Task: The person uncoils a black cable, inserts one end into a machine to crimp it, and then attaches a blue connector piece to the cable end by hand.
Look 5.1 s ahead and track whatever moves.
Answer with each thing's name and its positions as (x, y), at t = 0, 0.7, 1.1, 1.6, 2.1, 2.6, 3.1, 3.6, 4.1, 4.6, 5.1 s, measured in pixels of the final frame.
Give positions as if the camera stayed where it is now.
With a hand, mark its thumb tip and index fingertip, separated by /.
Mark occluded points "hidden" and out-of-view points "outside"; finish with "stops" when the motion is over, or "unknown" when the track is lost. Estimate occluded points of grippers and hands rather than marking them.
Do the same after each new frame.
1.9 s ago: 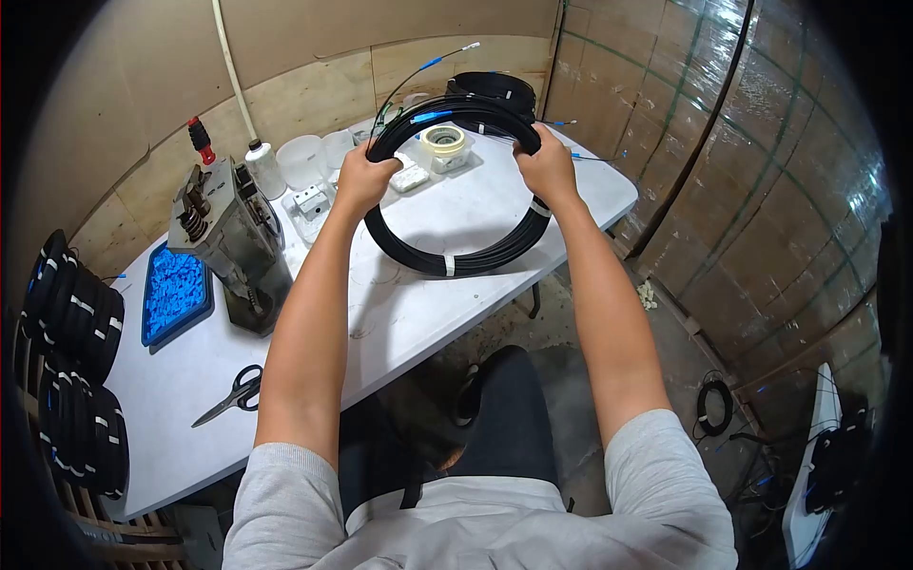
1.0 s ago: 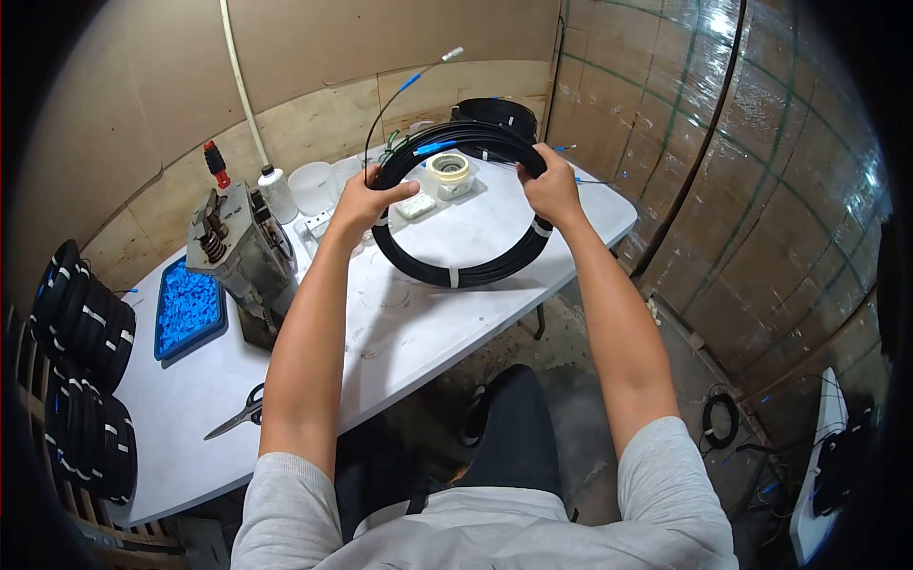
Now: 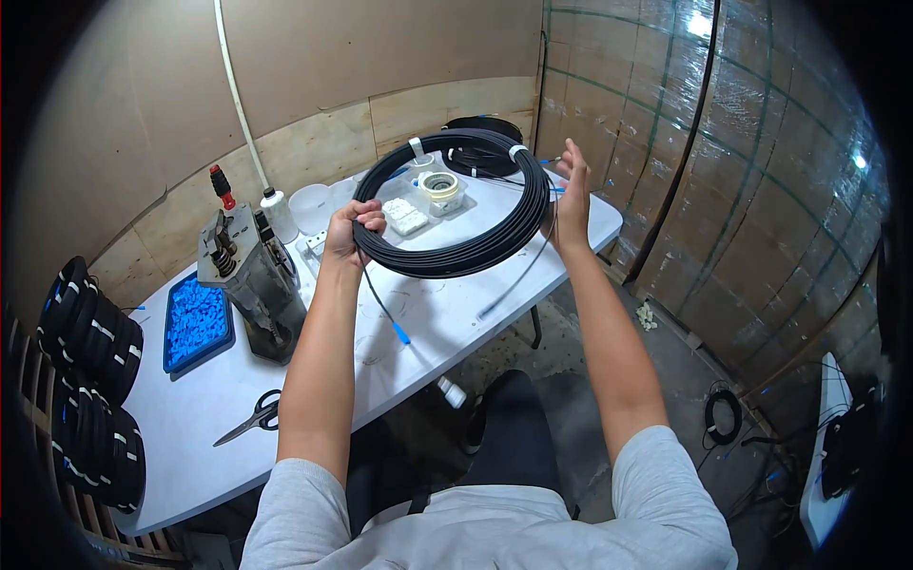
coiled black cable with blue connectors: (451, 202) (452, 197) (458, 209) (467, 236) (470, 275) (469, 281) (471, 284) (472, 283) (468, 277) (465, 280) (457, 278)
left hand: (367, 204)/(368, 206) (376, 157)/(379, 173) (396, 159)/(393, 176) (409, 216)/(399, 217) (410, 270)/(400, 261) (411, 265)/(402, 244) (411, 268)/(405, 250) (412, 266)/(406, 254) (407, 287)/(402, 285) (393, 322)/(395, 320) (364, 351)/(364, 346)
right hand: (541, 176)/(565, 143) (518, 164)/(538, 162) (524, 183)/(531, 186) (525, 206)/(535, 206) (516, 245)/(530, 246) (520, 257)/(529, 249) (499, 236)/(515, 240) (430, 230)/(446, 227) (386, 263)/(392, 274) (394, 317)/(387, 312) (390, 292)/(385, 288)

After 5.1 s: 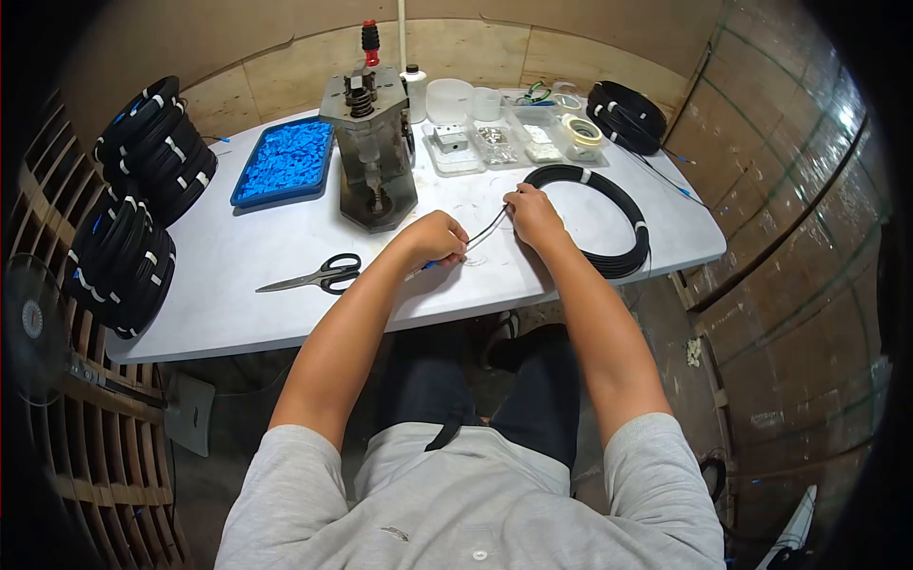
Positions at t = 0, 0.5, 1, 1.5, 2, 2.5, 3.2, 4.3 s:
coiled black cable with blue connectors: (582, 221) (578, 208) (573, 206) (567, 201) (555, 201) stops
left hand: (465, 250)/(465, 246) (430, 216)/(429, 218) (379, 212)/(379, 209) (387, 209)/(385, 204) (365, 201)/(366, 199) stops
right hand: (509, 207)/(504, 201) (446, 227)/(440, 212) (416, 209)/(406, 200) (403, 212)/(397, 203) (401, 203)/(398, 191) (402, 205)/(397, 195) (410, 204)/(398, 194) (414, 209)/(395, 196)

